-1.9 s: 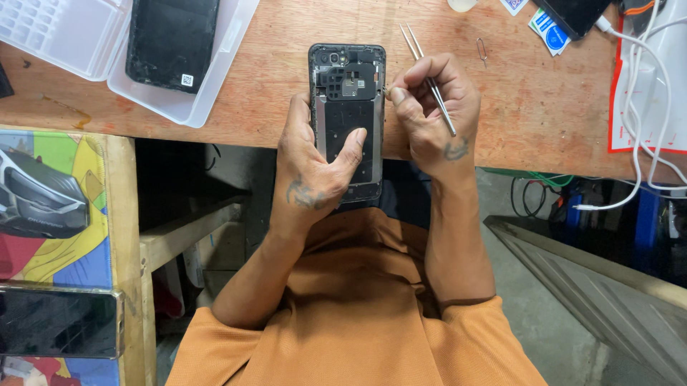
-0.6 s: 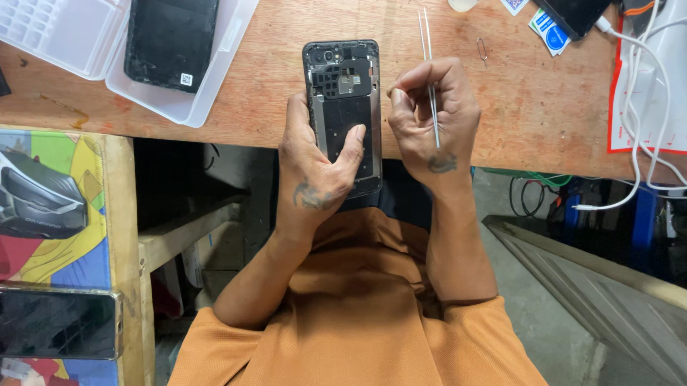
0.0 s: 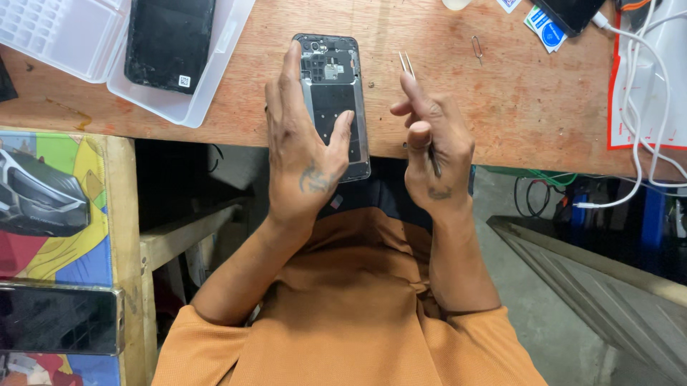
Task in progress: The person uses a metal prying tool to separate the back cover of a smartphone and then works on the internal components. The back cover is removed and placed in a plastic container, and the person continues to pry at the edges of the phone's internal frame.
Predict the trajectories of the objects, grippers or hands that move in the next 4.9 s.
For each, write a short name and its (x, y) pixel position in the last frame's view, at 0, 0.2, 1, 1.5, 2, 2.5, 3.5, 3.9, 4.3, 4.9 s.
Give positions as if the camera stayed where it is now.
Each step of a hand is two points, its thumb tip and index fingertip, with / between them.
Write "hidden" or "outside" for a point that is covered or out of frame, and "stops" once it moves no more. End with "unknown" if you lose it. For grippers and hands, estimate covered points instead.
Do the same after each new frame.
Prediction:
metal tweezers: (421, 113) (413, 139) (398, 169) (392, 171) (386, 170) (388, 172) (384, 156) (386, 163) (386, 164) (388, 198)
left hand: (347, 114)/(289, 40) (346, 118)/(299, 50) (355, 82)/(354, 43) (355, 81)/(356, 45) (356, 84)/(356, 42) (354, 82)/(356, 39) (361, 89)/(356, 44) stops
right hand: (414, 123)/(408, 81) (411, 151)/(391, 104) (389, 162)/(400, 162) (382, 163)/(393, 165) (378, 167)/(385, 166) (378, 171)/(384, 168) (375, 159)/(381, 155) (378, 162)/(385, 161) (378, 163)/(381, 157) (379, 196)/(382, 189)

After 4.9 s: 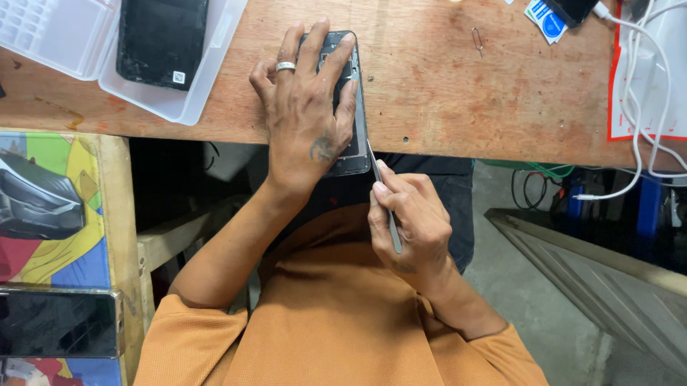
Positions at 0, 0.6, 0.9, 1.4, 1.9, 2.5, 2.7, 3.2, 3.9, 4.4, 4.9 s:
metal tweezers: (383, 195) (380, 140) (387, 166) (390, 177) (379, 131) (371, 95) (378, 103) (378, 117) stops
left hand: (352, 85)/(348, 39) (353, 84)/(348, 39) (353, 81)/(349, 37) (352, 82)/(349, 37) (352, 81)/(347, 37) (350, 84)/(339, 33) (351, 82)/(332, 26) stops
right hand: (374, 193)/(377, 186) (376, 146)/(378, 129) (382, 166)/(384, 156) (383, 173)/(387, 163) (373, 130)/(377, 123) (362, 93)/(369, 94) (372, 100)/(379, 101) (372, 119)/(376, 111) (376, 114)/(378, 111) stops

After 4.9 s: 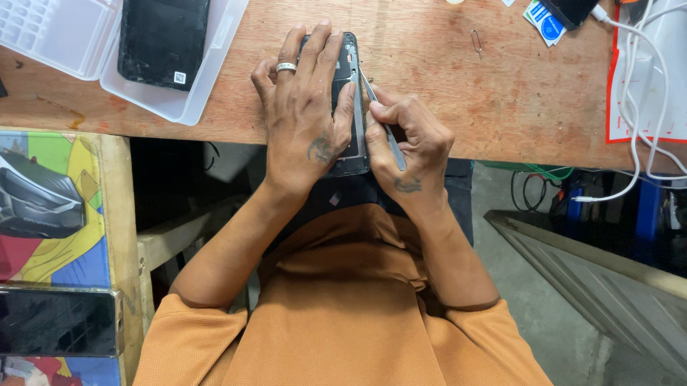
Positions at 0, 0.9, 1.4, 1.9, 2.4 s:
right hand: (376, 118)/(377, 113) (378, 113)/(381, 112) (374, 111)/(377, 112) (372, 103)/(375, 100) (371, 105)/(376, 104)

